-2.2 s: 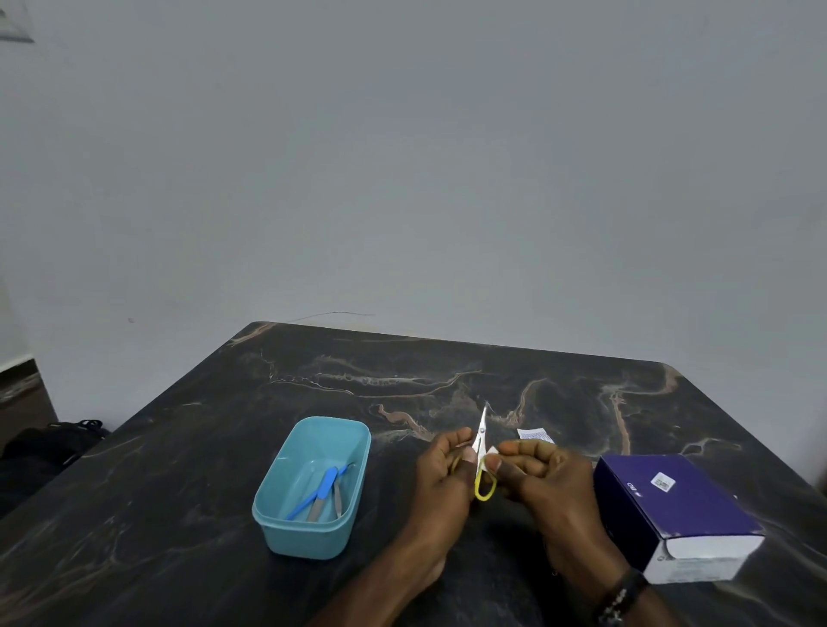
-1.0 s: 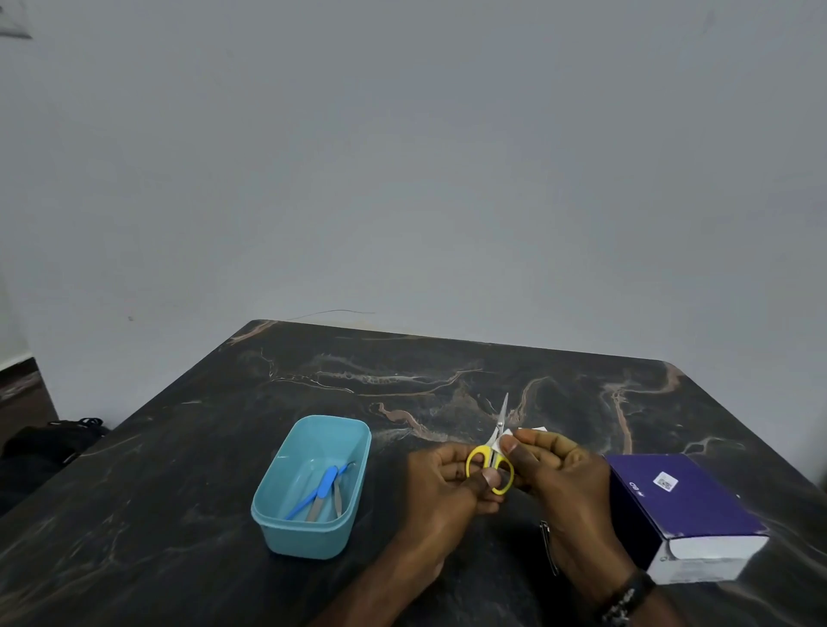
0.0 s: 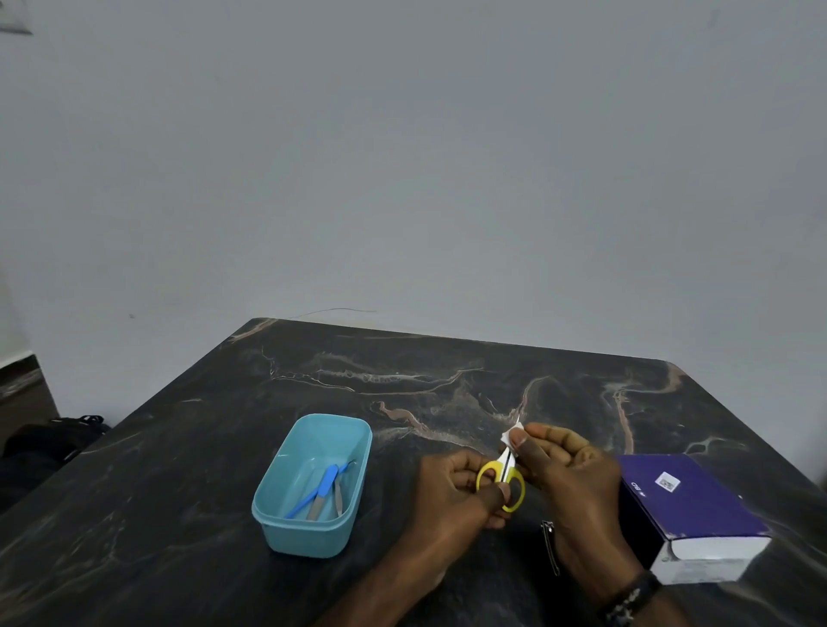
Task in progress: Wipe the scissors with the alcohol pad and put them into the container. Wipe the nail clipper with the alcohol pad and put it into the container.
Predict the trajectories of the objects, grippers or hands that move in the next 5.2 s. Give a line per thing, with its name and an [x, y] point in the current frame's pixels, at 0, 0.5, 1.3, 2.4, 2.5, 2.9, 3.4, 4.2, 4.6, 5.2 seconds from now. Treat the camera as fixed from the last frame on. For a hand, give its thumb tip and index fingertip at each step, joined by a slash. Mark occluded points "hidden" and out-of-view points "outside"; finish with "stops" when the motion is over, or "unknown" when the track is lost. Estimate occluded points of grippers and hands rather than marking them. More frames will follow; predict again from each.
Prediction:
small yellow-handled scissors: [507, 463] [523, 467] [321, 471] [308, 497] stops
metal nail clipper: [552, 548] [552, 548] [552, 548] [525, 505] [508, 477] [479, 449] [472, 439] [490, 458] [478, 443] [481, 449]
white alcohol pad: [512, 433] [548, 408] [561, 403] [557, 407] [546, 399] [514, 411] [514, 419] [513, 432] [493, 421] [494, 426]
left hand: [515, 485]/[505, 476] [520, 480]/[517, 480] [320, 455]/[299, 470] [515, 499]/[523, 491] [506, 477]/[509, 452] [492, 453]/[479, 429] [484, 433]/[475, 422] [496, 451]/[504, 446] [481, 434]/[489, 424] [489, 444]/[495, 435]
right hand: [512, 435]/[522, 429] [551, 407]/[565, 400] [565, 400]/[576, 394] [559, 404]/[571, 394] [549, 394]/[560, 387] [519, 412]/[516, 404] [486, 443]/[482, 460] [513, 429]/[509, 429] [504, 417]/[495, 404] [505, 425]/[507, 412]

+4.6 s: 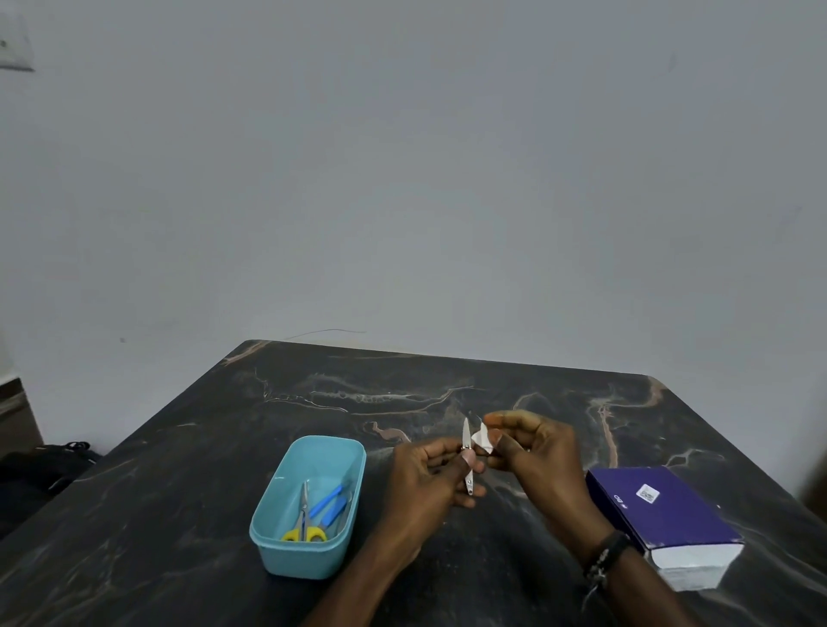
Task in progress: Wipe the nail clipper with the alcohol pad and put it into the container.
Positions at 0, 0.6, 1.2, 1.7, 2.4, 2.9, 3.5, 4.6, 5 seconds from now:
metal nail clipper: [468, 460] [472, 466] [472, 475] [477, 479] [472, 482] [474, 483] [473, 476] [456, 426] [474, 437]
white alcohol pad: [482, 438] [483, 443] [478, 443] [486, 440] [478, 446] [481, 445] [478, 449] [471, 454] [487, 441]
left hand: [471, 451]/[478, 442] [479, 461]/[484, 452] [476, 461]/[481, 471] [483, 467]/[482, 474] [481, 462]/[479, 474] [482, 466]/[479, 479] [478, 462]/[477, 475] [454, 433]/[457, 432] [473, 453]/[470, 437]
right hand: [493, 435]/[483, 422] [494, 442]/[495, 430] [480, 447]/[487, 431] [488, 445]/[497, 428] [479, 451]/[489, 430] [483, 451]/[491, 432] [479, 454]/[487, 437] [471, 459]/[479, 440] [495, 444]/[500, 434]

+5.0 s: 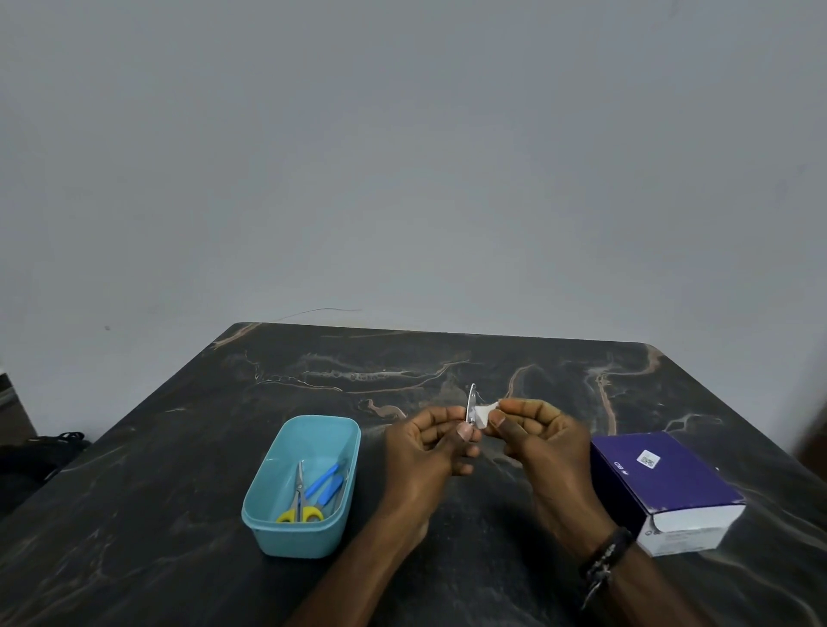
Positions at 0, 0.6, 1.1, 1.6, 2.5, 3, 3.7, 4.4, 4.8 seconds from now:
metal nail clipper: [470, 410] [475, 415] [485, 437] [491, 437] [483, 431] [487, 433] [480, 432] [480, 435] [487, 435]
white alcohol pad: [485, 414] [482, 415] [491, 420] [500, 419] [485, 427] [491, 422] [480, 431] [480, 437] [507, 411]
left hand: [470, 426]/[467, 411] [475, 430]/[472, 413] [483, 440]/[467, 407] [484, 444]/[475, 410] [480, 445]/[474, 419] [484, 447]/[480, 425] [481, 445]/[471, 408] [487, 450]/[482, 389] [471, 433]/[477, 416]
right hand: [492, 416]/[498, 406] [486, 418]/[493, 409] [490, 421]/[504, 398] [494, 419]/[505, 397] [480, 435]/[482, 408] [484, 425]/[491, 402] [475, 433]/[484, 409] [476, 434]/[483, 412] [502, 414]/[507, 399]

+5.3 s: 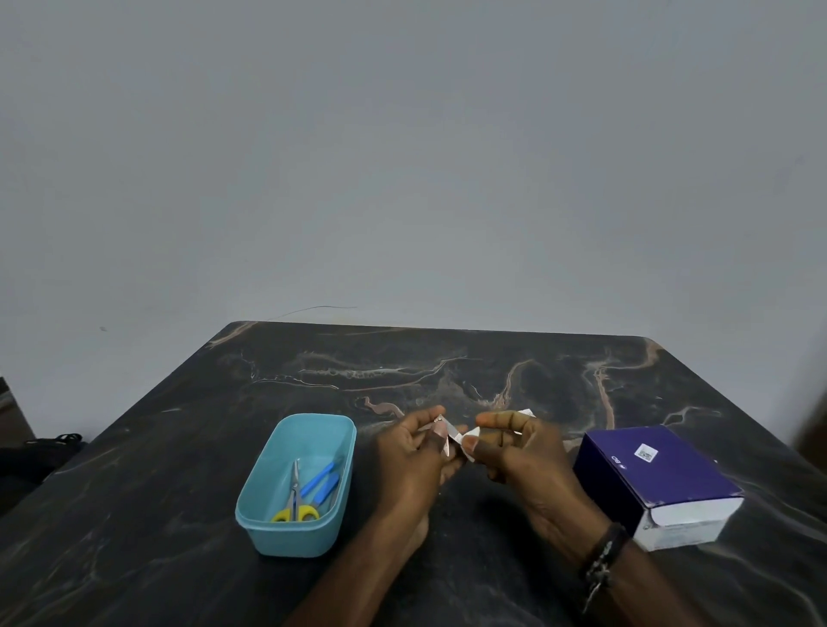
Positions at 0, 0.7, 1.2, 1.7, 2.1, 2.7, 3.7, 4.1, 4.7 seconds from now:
metal nail clipper: [447, 433] [439, 426] [444, 429] [447, 437] [451, 443] [450, 452] [442, 440] [454, 443] [456, 445]
left hand: [441, 423]/[445, 408] [438, 411]/[434, 402] [443, 412]/[441, 404] [446, 417]/[447, 412] [451, 420]/[452, 414] [450, 425]/[456, 427] [441, 419]/[440, 415] [454, 424]/[457, 422] [454, 428]/[457, 423]
right hand: [462, 439]/[474, 419] [464, 435]/[469, 424] [468, 432]/[464, 428] [472, 429]/[465, 425] [467, 433]/[464, 430] [464, 439]/[459, 443] [465, 438]/[466, 444] [464, 434]/[470, 435] [453, 447]/[449, 460]

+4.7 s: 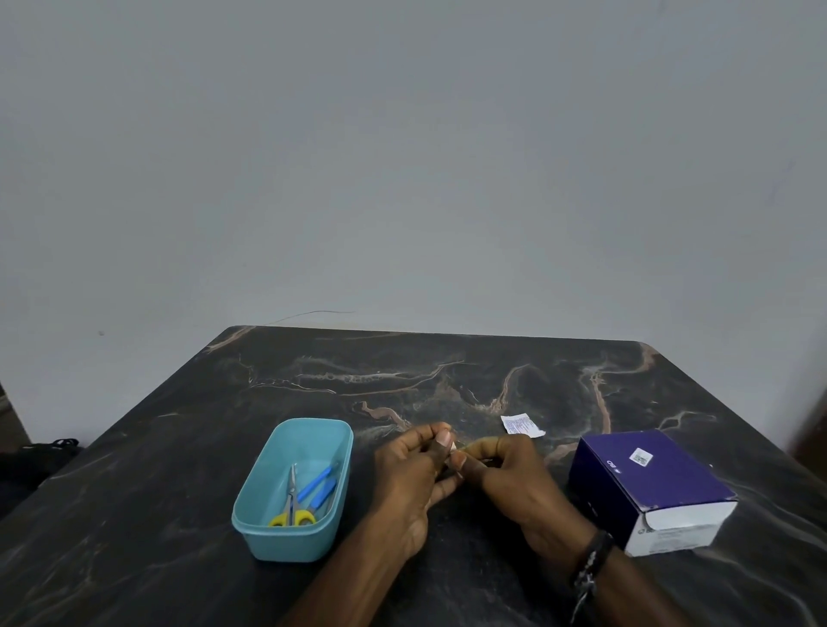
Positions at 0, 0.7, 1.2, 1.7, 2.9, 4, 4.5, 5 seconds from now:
metal nail clipper: [452, 450] [436, 436] [424, 426] [459, 437] [474, 456] [449, 440] [419, 389] [369, 446]
white alcohol pad: [456, 451] [459, 444] [462, 438] [469, 432] [482, 416] [482, 419] [504, 409] [565, 375]
left hand: [449, 432]/[453, 428] [454, 430]/[458, 429] [432, 408]/[419, 406] [469, 443]/[455, 421] [478, 455]/[471, 436] [451, 439]/[442, 418] [427, 386]/[427, 363] [318, 470]/[313, 438]
right hand: [449, 452]/[445, 464] [453, 442]/[446, 455] [462, 430]/[454, 438] [475, 424]/[462, 423] [490, 407]/[478, 409] [477, 424]/[479, 408] [504, 400]/[498, 397] [569, 373]/[564, 365]

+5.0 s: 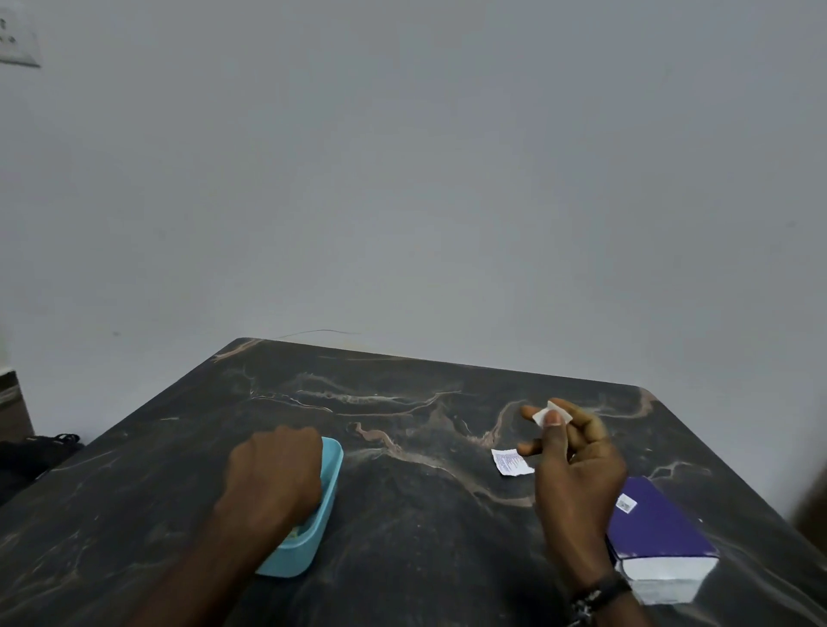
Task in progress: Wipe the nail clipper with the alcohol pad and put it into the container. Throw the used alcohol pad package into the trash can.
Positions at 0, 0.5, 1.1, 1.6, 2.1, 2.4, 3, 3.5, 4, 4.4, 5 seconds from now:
metal nail clipper: [357, 466] [308, 515] stops
white alcohol pad: [552, 414] [559, 418] [534, 421] [522, 421] [483, 447] [472, 458] [462, 465] [472, 457] hidden hidden hidden
printed alcohol pad wrapper: [512, 462] [515, 464] [507, 461] [502, 468] [469, 438] [473, 446] [463, 456] [467, 454] [463, 461] [475, 454] [461, 462]
left hand: [306, 485]/[304, 454] [509, 446]/[481, 436] [500, 450]/[492, 445] [484, 473]/[483, 464] [459, 443]/[465, 429] [464, 450]/[475, 441] [457, 460]/[466, 451] [460, 455]/[466, 443] [460, 456]/[463, 439] [467, 463]/[474, 449] [456, 457]/[462, 451]
right hand: [557, 412]/[552, 404] [564, 413]/[555, 410] [538, 420]/[534, 409] [525, 419]/[530, 402] [485, 447]/[483, 443] [477, 455]/[475, 452] [473, 461]/[486, 431] [486, 456]/[468, 450] [466, 464]/[464, 452] [481, 466]/[476, 449] [472, 446]/[462, 450]

